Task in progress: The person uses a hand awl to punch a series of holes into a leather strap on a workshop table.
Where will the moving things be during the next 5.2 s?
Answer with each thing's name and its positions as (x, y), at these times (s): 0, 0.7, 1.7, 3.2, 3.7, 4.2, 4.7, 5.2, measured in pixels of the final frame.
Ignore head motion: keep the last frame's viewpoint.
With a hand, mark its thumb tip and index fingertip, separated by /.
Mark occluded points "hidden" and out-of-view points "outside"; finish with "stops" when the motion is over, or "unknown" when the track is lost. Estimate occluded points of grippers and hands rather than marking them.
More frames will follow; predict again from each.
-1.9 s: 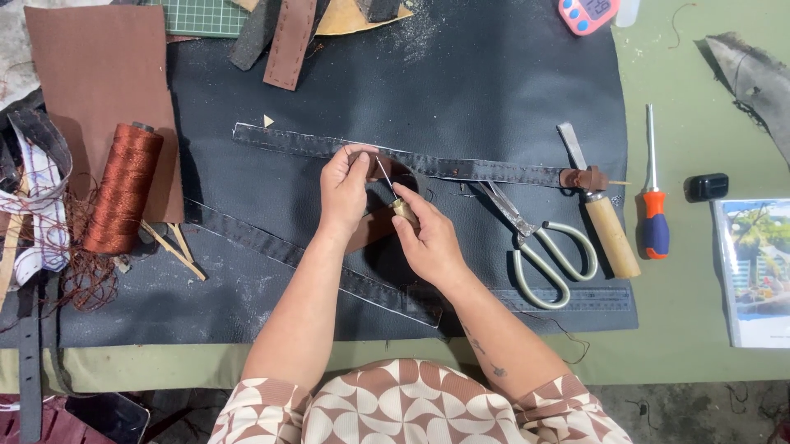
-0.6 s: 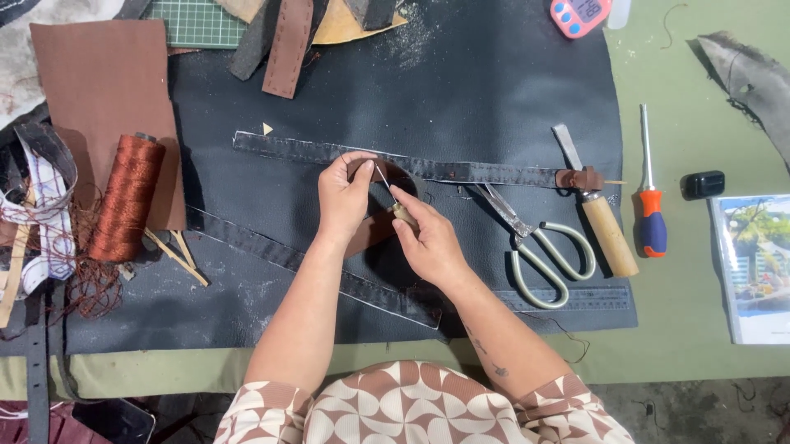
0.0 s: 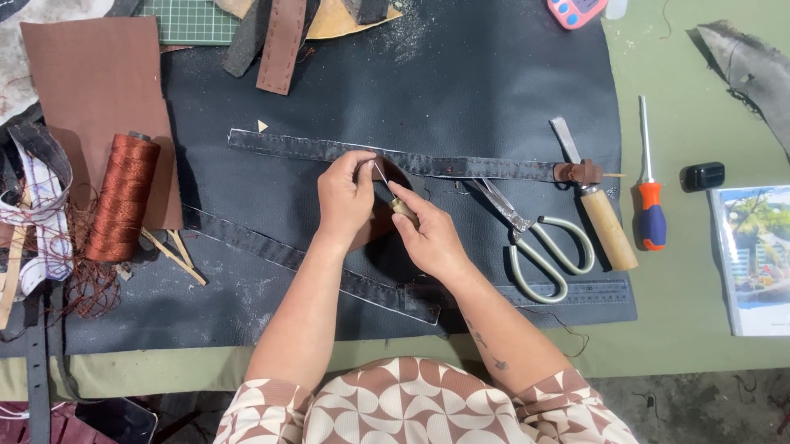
brown leather strap with grey backing: (395, 178) (402, 167) (411, 164) (418, 172) (418, 172) (416, 167) stops
left hand: (369, 161)/(375, 156) (376, 165)/(381, 161) (372, 160)/(367, 149) (379, 168)/(383, 163) (380, 169)/(385, 164) (381, 172)/(388, 166) (375, 161)/(369, 162) (381, 166)/(374, 160)

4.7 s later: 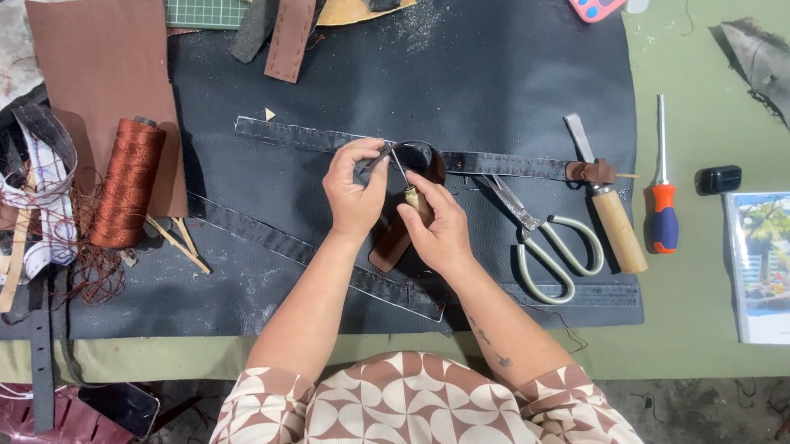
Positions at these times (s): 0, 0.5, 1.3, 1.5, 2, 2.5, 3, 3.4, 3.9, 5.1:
wooden-handled awl: (412, 196) (409, 197) (402, 201) (404, 199) (400, 204) (405, 198) (414, 194) (415, 195) (413, 197) (400, 213)
brown leather strap with grey backing: (430, 158) (429, 157) (432, 170) (434, 167) (433, 175) (443, 178) (445, 169) (446, 169) (447, 172) (425, 189)
left hand: (384, 153)/(378, 154) (390, 159)/(383, 153) (383, 150)/(386, 141) (386, 149)/(390, 141) (388, 155)/(390, 147) (398, 161)/(402, 153) (399, 168)/(389, 160) (384, 168)/(392, 177) (388, 169)/(395, 169) (357, 170)/(357, 165)
right hand: (403, 204)/(406, 172) (409, 204)/(402, 178) (411, 202)/(393, 178) (411, 200)/(393, 178) (404, 205)/(396, 176) (409, 198)/(401, 170) (404, 202)/(407, 173) (410, 197)/(406, 182) (403, 201)/(405, 182) (395, 219)/(387, 199)

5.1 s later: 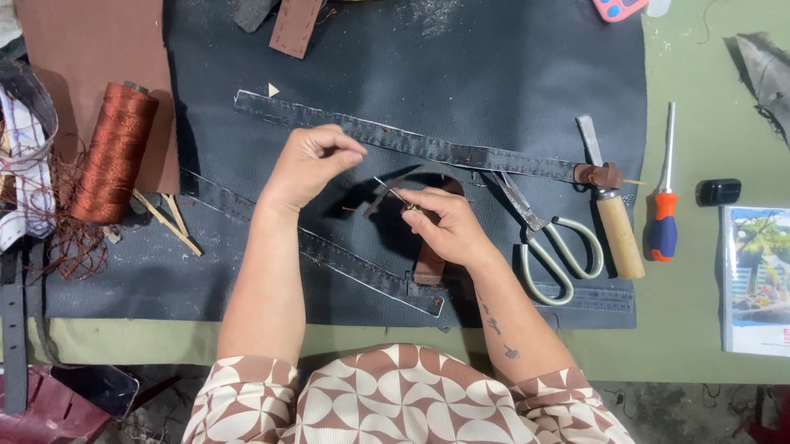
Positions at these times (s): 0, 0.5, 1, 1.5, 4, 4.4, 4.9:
wooden-handled awl: (409, 206) (412, 210) (413, 204) (425, 189) (434, 182) (431, 186) (433, 206)
brown leather strap with grey backing: (437, 183) (438, 180) (441, 173) (447, 156) (453, 153) (454, 156) (456, 161)
long dark brown thread: (368, 170) (329, 160) (376, 151) (453, 137) hidden (411, 55) (411, 55)
left hand: (368, 157)/(367, 153) (305, 138)/(309, 132) unknown
right hand: (404, 211)/(397, 190) (404, 215)/(394, 191) (409, 210)/(399, 189) (419, 192)/(413, 170) (424, 185)/(422, 159) (427, 183)/(419, 159) (430, 182)/(415, 181)

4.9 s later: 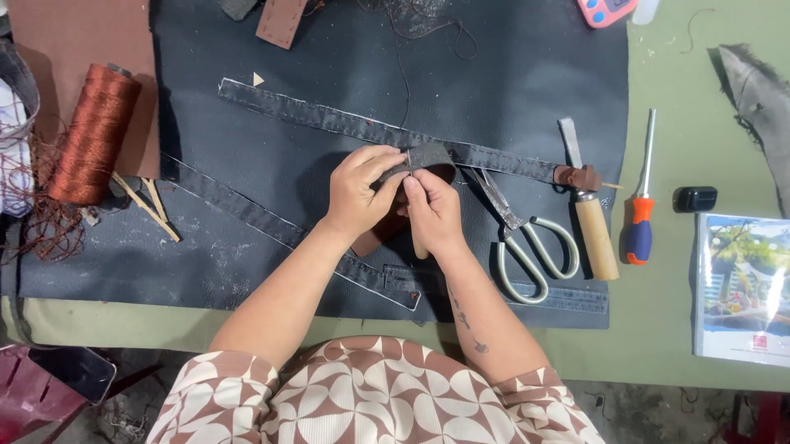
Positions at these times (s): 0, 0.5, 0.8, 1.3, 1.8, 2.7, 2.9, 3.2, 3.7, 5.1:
wooden-handled awl: (413, 203) (405, 210) (405, 211) (403, 201) (400, 192) (397, 196) (394, 197) (389, 199) (387, 205) (400, 204)
brown leather strap with grey backing: (437, 159) (434, 165) (432, 167) (425, 166) (415, 151) (406, 146) (403, 147) (394, 146) (386, 147) (415, 156)
left hand: (403, 166)/(404, 157) (397, 166)/(399, 159) (394, 167)/(397, 162) (382, 153)/(391, 155) (377, 159)/(381, 140) (377, 159)/(384, 142) (377, 159)/(380, 140) (374, 154)/(374, 138) (375, 152)/(373, 132) (388, 165)/(386, 166)
right hand: (411, 179)/(397, 178) (400, 192)/(390, 177) (401, 193)/(390, 178) (389, 192)/(380, 186) (393, 196)/(390, 169) (391, 198)/(387, 169) (386, 200)/(382, 173) (385, 201)/(379, 173) (382, 205)/(374, 177) (391, 198)/(389, 172)

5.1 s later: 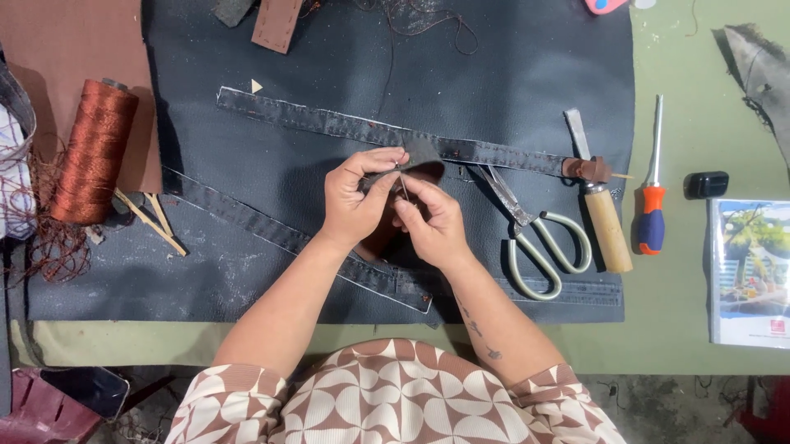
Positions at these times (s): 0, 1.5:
left hand: (398, 169)/(396, 170) (396, 179)/(388, 186)

